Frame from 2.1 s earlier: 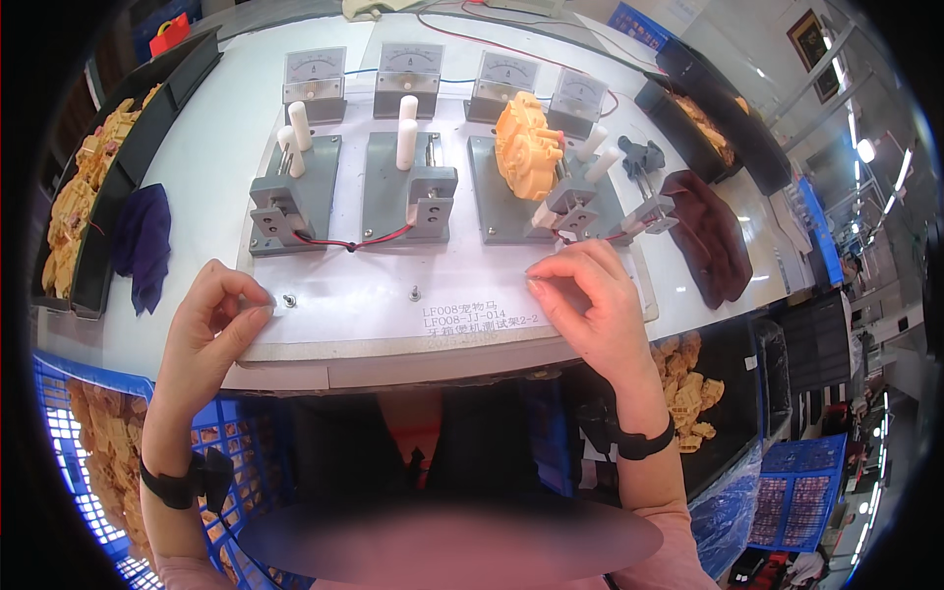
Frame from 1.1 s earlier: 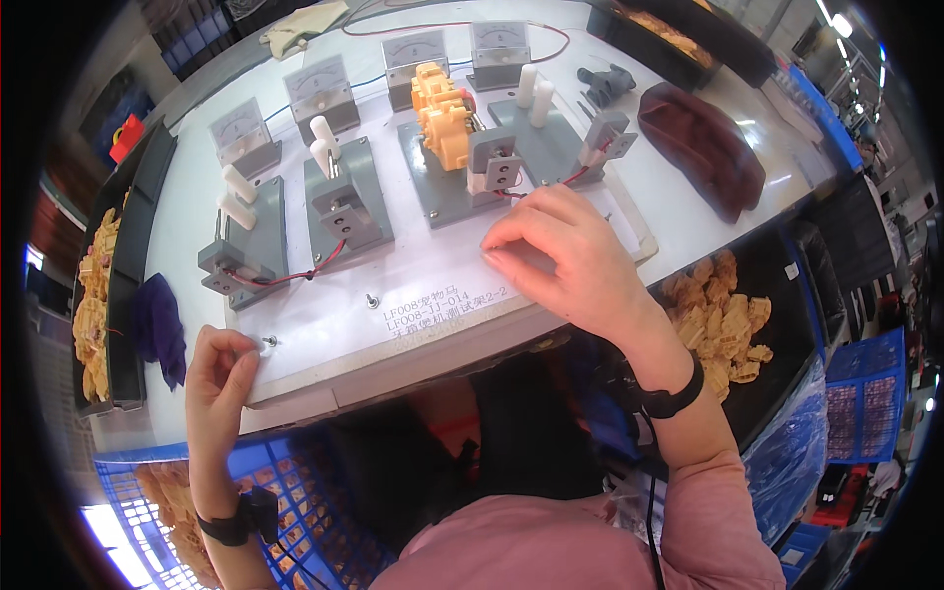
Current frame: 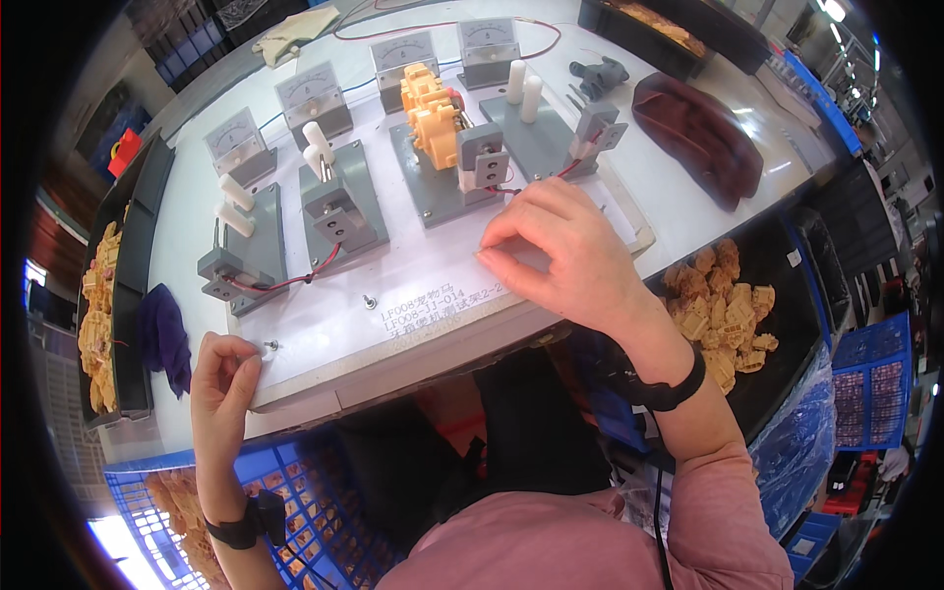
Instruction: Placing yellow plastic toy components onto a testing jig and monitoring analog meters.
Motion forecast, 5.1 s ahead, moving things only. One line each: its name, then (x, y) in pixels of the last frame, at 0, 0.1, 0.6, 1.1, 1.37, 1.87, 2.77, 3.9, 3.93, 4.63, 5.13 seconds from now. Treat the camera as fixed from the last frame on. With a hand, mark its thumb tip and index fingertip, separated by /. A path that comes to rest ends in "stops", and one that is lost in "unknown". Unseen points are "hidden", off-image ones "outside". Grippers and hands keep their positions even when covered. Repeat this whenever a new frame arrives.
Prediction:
left hand: (255, 363)/(250, 357) (255, 363)/(250, 357) (255, 362)/(249, 356) (255, 364)/(250, 357) (256, 363)/(250, 356) (256, 363)/(250, 356) (243, 357)/(242, 359) (220, 348)/(224, 337) (220, 348)/(224, 338) (246, 352)/(246, 353) (252, 351)/(251, 350)
right hand: (493, 252)/(508, 248) (495, 253)/(509, 246) (498, 251)/(509, 247) (500, 249)/(508, 242) (498, 246)/(509, 240) (497, 247)/(508, 242) (490, 260)/(486, 246) (467, 261)/(474, 249) (467, 261)/(474, 249) (486, 263)/(491, 250) (491, 259)/(500, 246)

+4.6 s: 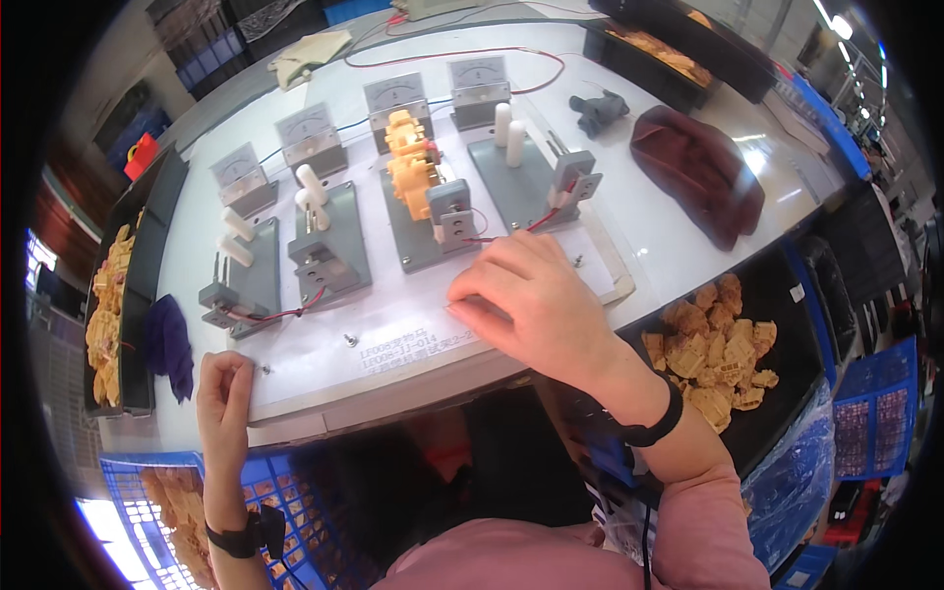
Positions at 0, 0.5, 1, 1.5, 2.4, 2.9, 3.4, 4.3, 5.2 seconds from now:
yellow plastic toy gearbox: (410, 165) (410, 165) (410, 165) (419, 175) (505, 305) hidden hidden hidden hidden
yellow plastic toy gearbox: hidden hidden hidden hidden hidden hidden hidden (172, 485) (144, 332)
left hand: (244, 369)/(244, 370) (249, 369)/(248, 368) (248, 365)/(248, 360) (390, 206)/(440, 126) (490, 364)/(533, 248) (177, 419)/(146, 340) (215, 492)/(214, 492) (169, 503)/(176, 483) (148, 364)/(144, 321)
right hand: (462, 307)/(466, 296) (468, 304)/(476, 292) (476, 291)/(487, 275) (448, 267)/(460, 197) (503, 349)/(579, 231) (800, 432)/(802, 424) (809, 300)/(814, 291) (493, 284)/(464, 257) (253, 333)/(251, 279)

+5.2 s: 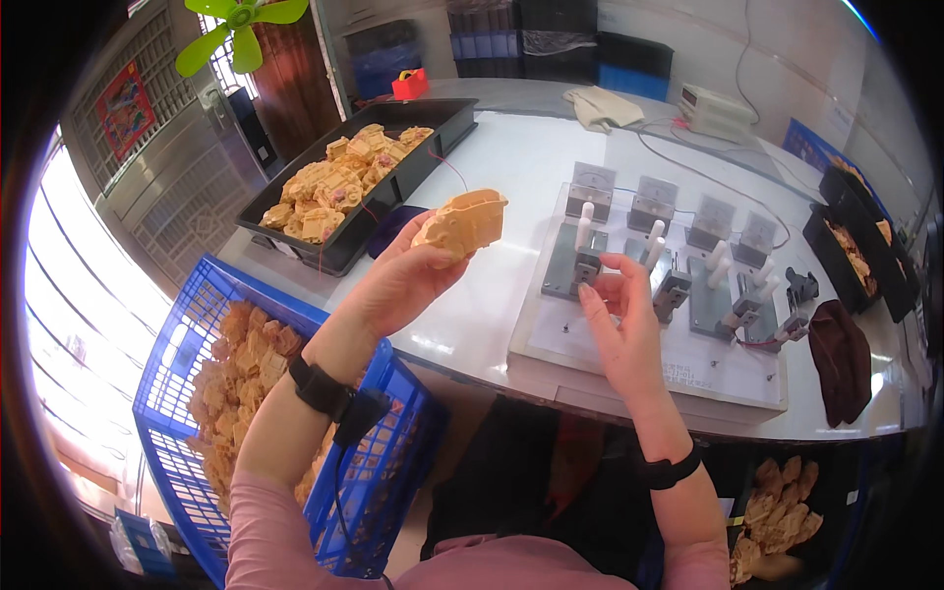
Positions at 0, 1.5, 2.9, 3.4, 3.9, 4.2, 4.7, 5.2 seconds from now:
yellow plastic toy gearbox: (462, 224) (584, 228) stops
yellow plastic toy gearbox: hidden hidden hidden (302, 391) (393, 363) (692, 340) (659, 227) (634, 179)
left hand: (448, 247)/(452, 215) (489, 264)/(523, 199) (342, 376)/(342, 372) (296, 398)/(298, 398) (357, 374)/(394, 323) (655, 383)/(624, 283) (632, 212)/(624, 177) (612, 149)/(627, 166)
right hand: (579, 298)/(595, 264) (582, 304)/(593, 288) (565, 329)/(573, 325) (569, 330)/(577, 324) (504, 427)/(536, 339) (642, 370)/(701, 313) (679, 312)/(698, 283) (654, 330)/(669, 306)

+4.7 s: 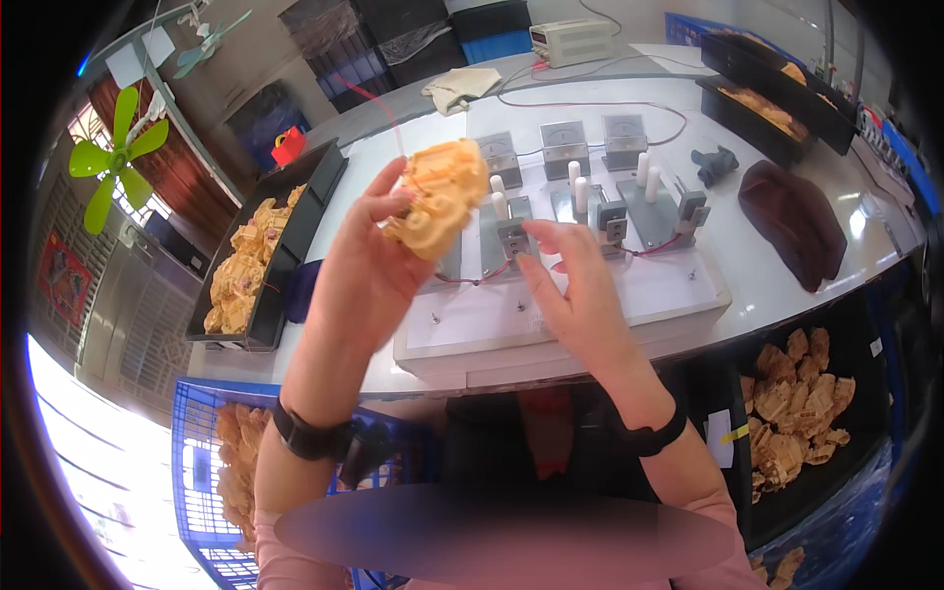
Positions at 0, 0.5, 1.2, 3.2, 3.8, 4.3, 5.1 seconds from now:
yellow plastic toy gearbox: (438, 196) (427, 157) (480, 180) (490, 210) stops
gray sliding jig clamp: (513, 239) (513, 261) (513, 259) hidden hidden hidden hidden
left hand: (401, 198)/(413, 163) (401, 141)/(432, 146) (484, 154)/(470, 144) (394, 414)/(394, 395) (380, 411)/(382, 389) (282, 439)/(284, 429) (359, 505)/(345, 493)
right hand: (529, 259)/(539, 221) (511, 288)/(518, 258) (510, 289)/(518, 258) (551, 295)/(556, 290) (550, 295)/(554, 292) (574, 283)/(578, 280) (586, 259)/(588, 254)

